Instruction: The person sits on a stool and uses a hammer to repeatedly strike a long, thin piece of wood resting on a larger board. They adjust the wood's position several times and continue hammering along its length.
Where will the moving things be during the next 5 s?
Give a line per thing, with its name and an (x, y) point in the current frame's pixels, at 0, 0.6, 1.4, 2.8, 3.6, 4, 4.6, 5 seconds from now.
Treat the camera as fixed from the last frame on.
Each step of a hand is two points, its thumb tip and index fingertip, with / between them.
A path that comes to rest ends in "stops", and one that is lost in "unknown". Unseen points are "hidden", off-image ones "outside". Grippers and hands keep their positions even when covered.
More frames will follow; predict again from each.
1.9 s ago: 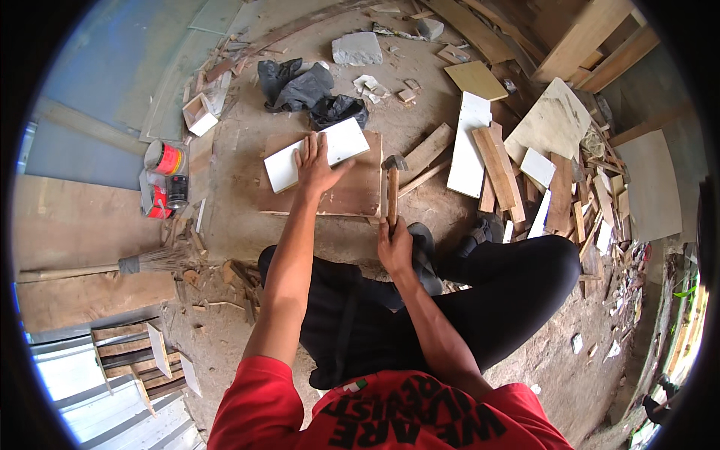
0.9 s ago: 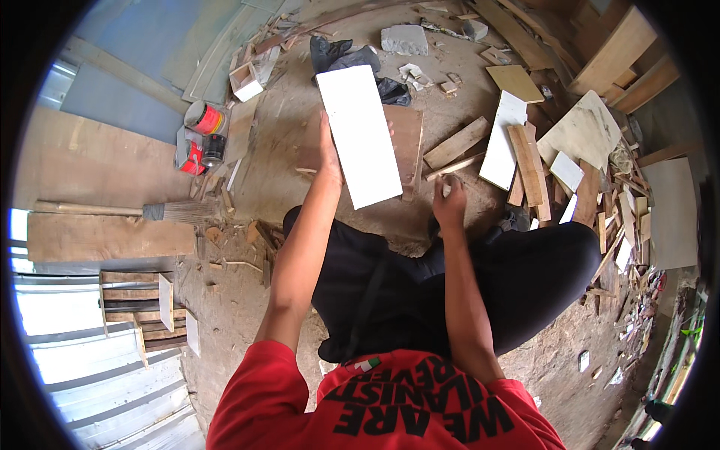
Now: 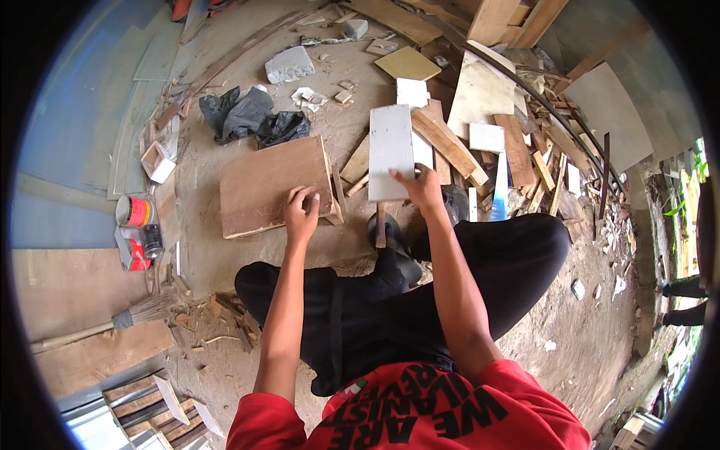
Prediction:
white rectangular board: (390, 152) (384, 127) stops
claw hammer with wooden handle: (380, 223) (380, 223) (380, 223) (380, 223) (380, 223) (380, 223) (414, 170) (440, 128)
narrow plank with white edge: (472, 205) (472, 205) (472, 205) (472, 205) (472, 205) (464, 225) (459, 234) (497, 210)
left hand: (317, 196)/(313, 189) (321, 194)/(319, 187) (420, 130)/(413, 130) (481, 158)/(473, 148) (514, 182)/(505, 170) (454, 115)/(446, 120) (387, 178)/(385, 182) (439, 110)/(439, 121)
right hand: (392, 171)/(405, 169) (395, 192)/(409, 187) (489, 147)/(494, 150) (501, 237)/(507, 250) (440, 264)/(459, 258) (428, 264)/(457, 253) (443, 255)/(451, 249) (492, 222)/(495, 225)

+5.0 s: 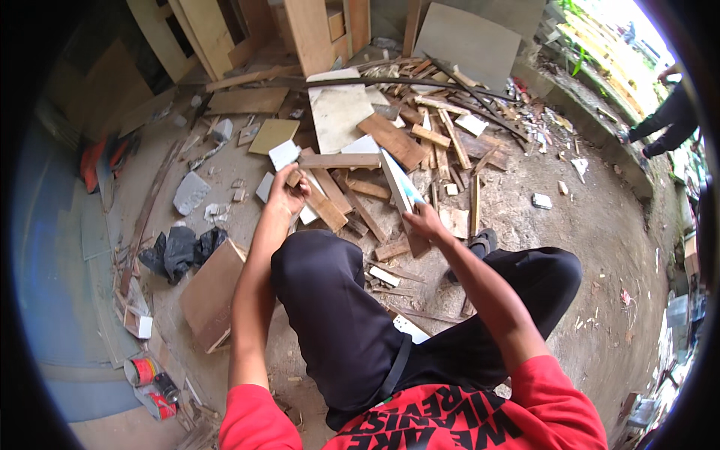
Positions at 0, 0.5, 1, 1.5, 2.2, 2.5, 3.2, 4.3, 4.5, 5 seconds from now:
claw hammer with wooden handle: (295, 178) (333, 179) (327, 172) (327, 172) (327, 172) (327, 172) (332, 169) (370, 198) (352, 213) (340, 233)
long thin dark wood strip: (411, 81) (411, 81) (411, 81) (400, 86) (375, 151) (384, 160) (374, 159) (370, 171) (374, 183) (373, 196)
narrow plank with white edge: (403, 200) (398, 136) (405, 144) stops
left hand: (293, 162)/(300, 170) (315, 169)/(306, 164) (305, 156)/(310, 157) (287, 172)/(292, 173) (320, 187)/(309, 181) (322, 212)/(309, 205) (294, 223)/(281, 218) (302, 235)/(292, 223) (311, 249)/(303, 234) (310, 251)/(308, 239)
right hand: (403, 214)/(412, 213) (435, 137)/(446, 131) (372, 115)/(374, 104) (365, 87)/(363, 82) (342, 172)/(336, 157) (354, 223)/(358, 215) (350, 183)/(352, 179) (390, 220)/(398, 218) (375, 224)/(382, 221) (369, 244)/(371, 240)

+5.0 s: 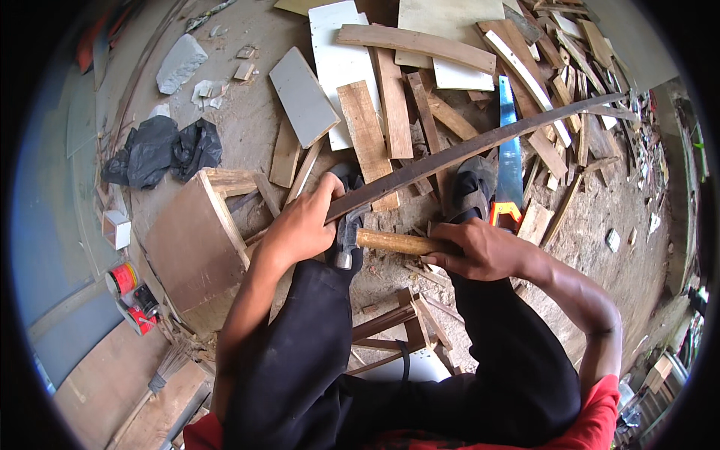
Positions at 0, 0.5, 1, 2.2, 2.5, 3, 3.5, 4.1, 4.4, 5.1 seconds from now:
claw hammer with wooden handle: (399, 243) (410, 223) (450, 191) (432, 222) (435, 219) (447, 214) (485, 198) (492, 192) (498, 190) (525, 197)
long thin dark wood strip: (464, 151) (477, 141) (487, 134) (491, 143) (484, 146) (481, 148) (493, 151) (499, 182) (517, 153) (530, 153)
left hand: (333, 217)/(333, 195) (340, 215)/(338, 188) (354, 216)/(335, 194) (358, 210)/(342, 199) (363, 215)/(349, 194) (354, 221)/(346, 199) (363, 241)/(359, 216) (388, 267)/(376, 239) (395, 223)/(394, 211) (404, 229)/(395, 204)
right hand: (435, 264)/(439, 247) (446, 241)/(456, 226) (481, 207)/(496, 201) (460, 237)/(478, 226) (468, 230)/(482, 218) (481, 227)/(496, 214) (543, 144)/(539, 151) (535, 92)/(525, 102) (581, 108)/(568, 118) (613, 155)/(602, 171)

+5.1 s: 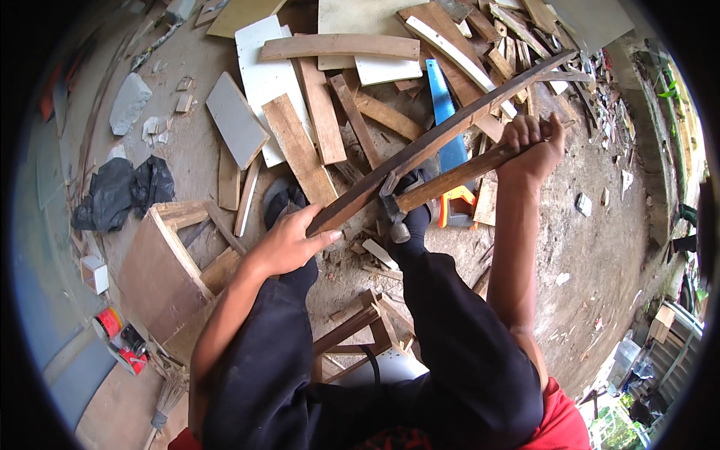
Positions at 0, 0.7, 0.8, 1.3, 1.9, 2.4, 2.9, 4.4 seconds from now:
claw hammer with wooden handle: (456, 178) (450, 173) (448, 164) (436, 161) (436, 174) (435, 164) (434, 152) (426, 154)
long thin dark wood strip: (448, 130) (440, 162) (439, 157) (437, 150) (429, 132) (429, 115) (433, 130) (420, 130)
left hand: (340, 235)/(332, 211) (352, 262)/(349, 241) (354, 259)/(355, 249) (343, 245)/(348, 239) (328, 230)/(320, 211) (315, 212)/(302, 188) (334, 238)/(330, 219) (332, 224)/(327, 221)
right hand: (556, 113)/(546, 133) (455, 69)/(463, 77) (445, 63)/(454, 71) (425, 167)/(429, 155) (429, 187)/(411, 172) (421, 172)/(424, 155) (424, 145)/(406, 115) (424, 141)/(404, 127)

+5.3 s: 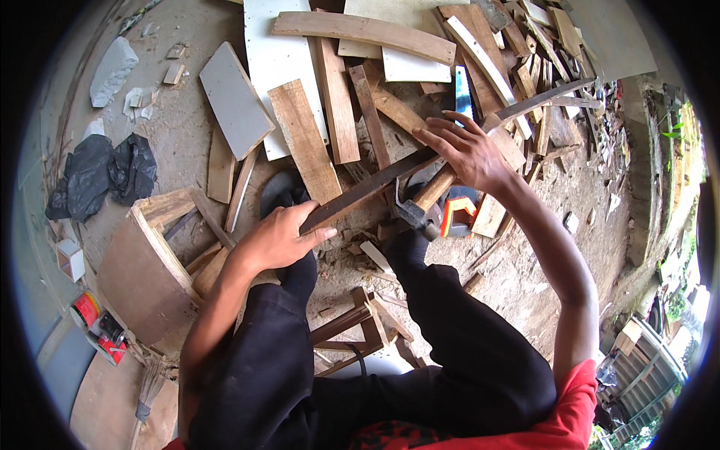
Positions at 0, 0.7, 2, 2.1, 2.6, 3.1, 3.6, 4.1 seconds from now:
claw hammer with wooden handle: (444, 178) (443, 200) (408, 202) (406, 201) (457, 234) outside (232, 362) (205, 281)
long thin dark wood strip: (444, 147) (444, 139) (437, 129) (432, 128) (463, 107) (350, 177) (295, 204) (299, 198)
left hand: (334, 232)/(323, 212) (329, 223)/(319, 208) (323, 211)/(305, 211) (322, 208)/(308, 187) (255, 202)/(226, 172) (152, 299)/(128, 270) (165, 265)/(144, 249) (191, 248)/(168, 229)
right hand: (437, 156)/(416, 131) (443, 198)/(440, 172) (399, 216)/(423, 216) (399, 218)/(422, 213) (471, 249)/(446, 237) outside (246, 379)/(250, 357) (219, 303)/(213, 269)

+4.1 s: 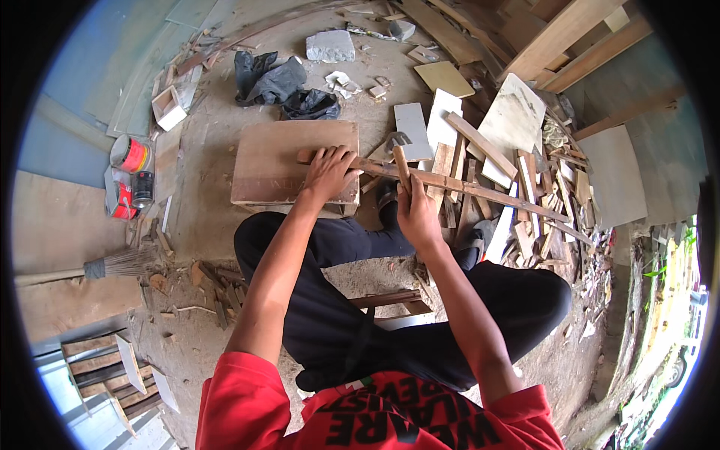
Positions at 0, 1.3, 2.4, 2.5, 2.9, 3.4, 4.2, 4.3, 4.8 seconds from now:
claw hammer with wooden handle: (404, 175) (374, 176) (386, 157) (392, 141) (410, 146) (418, 135) (420, 131) (411, 163) (403, 174)
long thin dark wood strip: (450, 183) (463, 185) (454, 183) (453, 182) (461, 186) (464, 186) (464, 185) (470, 190) (459, 186)
right hand: (401, 190)/(412, 174) (376, 201)/(386, 176) (390, 177)/(397, 165) (395, 160)/(403, 148) (414, 158)/(417, 154) (416, 157)/(419, 156) (419, 153)/(421, 150) (418, 161)/(421, 154) (408, 192)/(414, 178)

